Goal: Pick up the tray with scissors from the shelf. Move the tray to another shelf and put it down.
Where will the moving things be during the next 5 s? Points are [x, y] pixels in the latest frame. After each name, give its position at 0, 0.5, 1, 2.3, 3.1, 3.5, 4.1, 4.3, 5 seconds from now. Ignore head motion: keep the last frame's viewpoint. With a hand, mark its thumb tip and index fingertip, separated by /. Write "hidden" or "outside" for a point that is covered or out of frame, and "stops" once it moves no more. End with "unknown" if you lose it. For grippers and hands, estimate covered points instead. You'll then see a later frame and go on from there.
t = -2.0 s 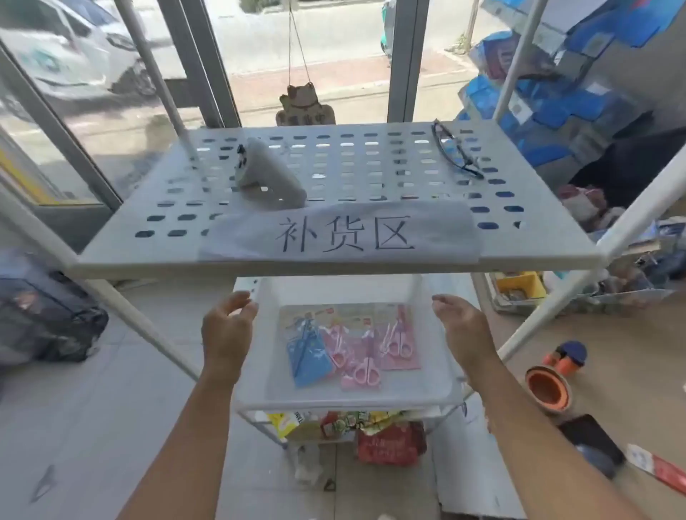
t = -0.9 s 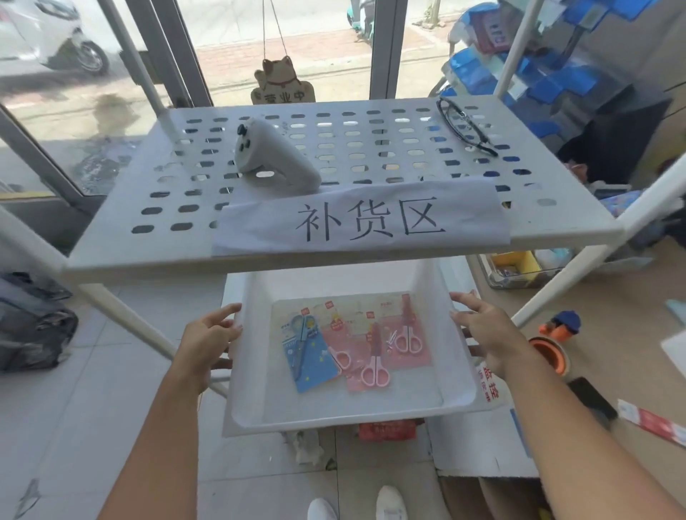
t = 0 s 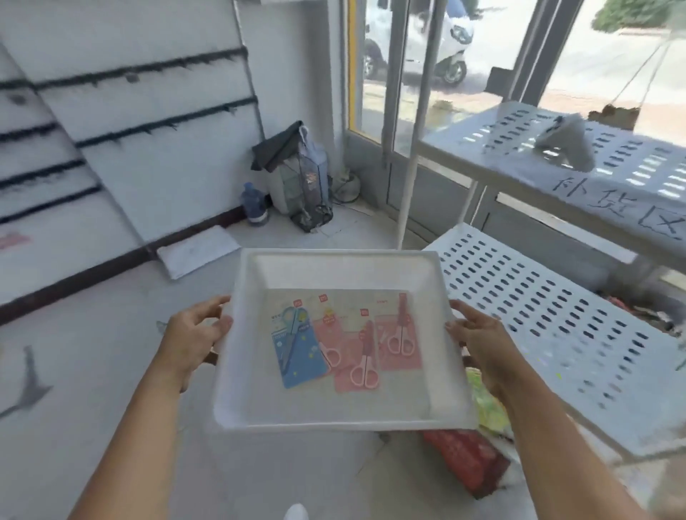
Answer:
white plastic tray: [345, 339] [62, 387] outside outside outside outside outside outside outside
blue packaged scissors: [297, 343] outside outside outside outside outside outside outside outside
pink packaged scissors, set diagonally: [328, 335] [52, 392] outside outside outside outside outside outside outside
pink packaged scissors with star print: [357, 350] [91, 385] outside outside outside outside outside outside outside
pink packaged scissors: [398, 331] [152, 340] outside outside outside outside outside outside outside
left hand: [230, 313]/[233, 295] outside outside outside outside outside outside outside outside
right hand: [449, 324]/[442, 303] [176, 307]/[173, 287] outside outside outside outside outside outside outside

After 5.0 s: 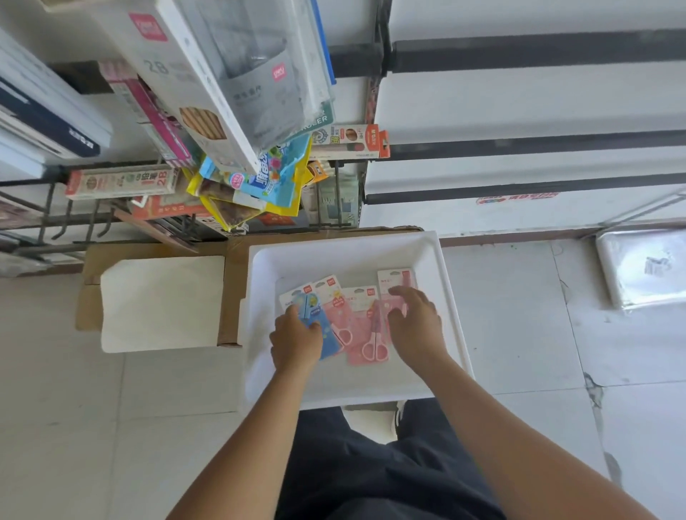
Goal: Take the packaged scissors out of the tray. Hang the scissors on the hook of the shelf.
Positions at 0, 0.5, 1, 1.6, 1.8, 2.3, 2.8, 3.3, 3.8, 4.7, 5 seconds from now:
blue packaged scissors: [309, 314] [316, 305] [314, 301] [295, 312] [291, 310] [317, 188] hidden hidden hidden hidden hidden
pink packaged scissors, set diagonally: [337, 315] [337, 315] [337, 315] [350, 307] [377, 300] [553, 176] hidden hidden hidden hidden hidden
left hand: [314, 320]/[296, 306] [335, 323]/[292, 296] [321, 308]/[302, 292] [295, 318]/[285, 304] [293, 316]/[286, 297] [325, 221]/[313, 157] unknown
right hand: [398, 311]/[389, 288] [384, 310]/[374, 295] [370, 311]/[366, 296] [347, 317]/[355, 311] [370, 320]/[368, 301] [518, 235]/[529, 172] unknown

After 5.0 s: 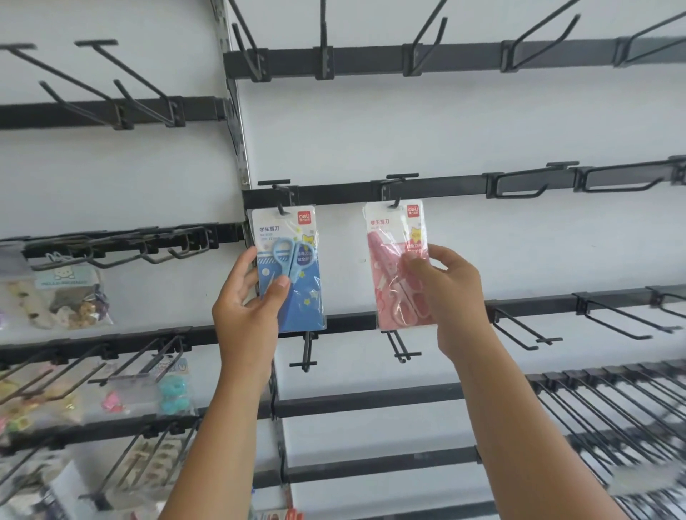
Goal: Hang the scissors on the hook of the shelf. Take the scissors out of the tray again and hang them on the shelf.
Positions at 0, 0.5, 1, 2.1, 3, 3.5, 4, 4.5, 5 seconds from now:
left hand: [284, 278]/[256, 247] [284, 298]/[263, 273] [268, 378]/[255, 356] outside outside outside outside outside outside
right hand: [412, 254]/[409, 248] [423, 270]/[422, 264] [401, 338]/[399, 310] outside outside outside outside outside outside

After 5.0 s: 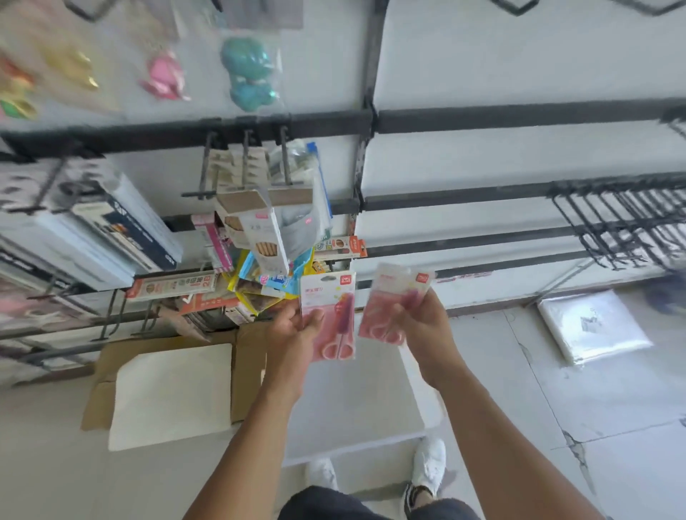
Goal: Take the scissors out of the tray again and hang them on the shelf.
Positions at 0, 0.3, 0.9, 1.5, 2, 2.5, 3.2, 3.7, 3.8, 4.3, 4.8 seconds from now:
pink packaged scissors with star print: [329, 316] [399, 294] hidden hidden outside hidden outside outside outside outside outside
pink packaged scissors: [392, 303] [454, 277] outside outside outside outside outside outside outside outside outside
left hand: [320, 315]/[323, 299] [372, 282]/[375, 264] outside outside outside outside outside outside outside outside outside
right hand: [398, 317]/[396, 297] [468, 283]/[471, 273] outside outside outside outside outside outside outside outside outside

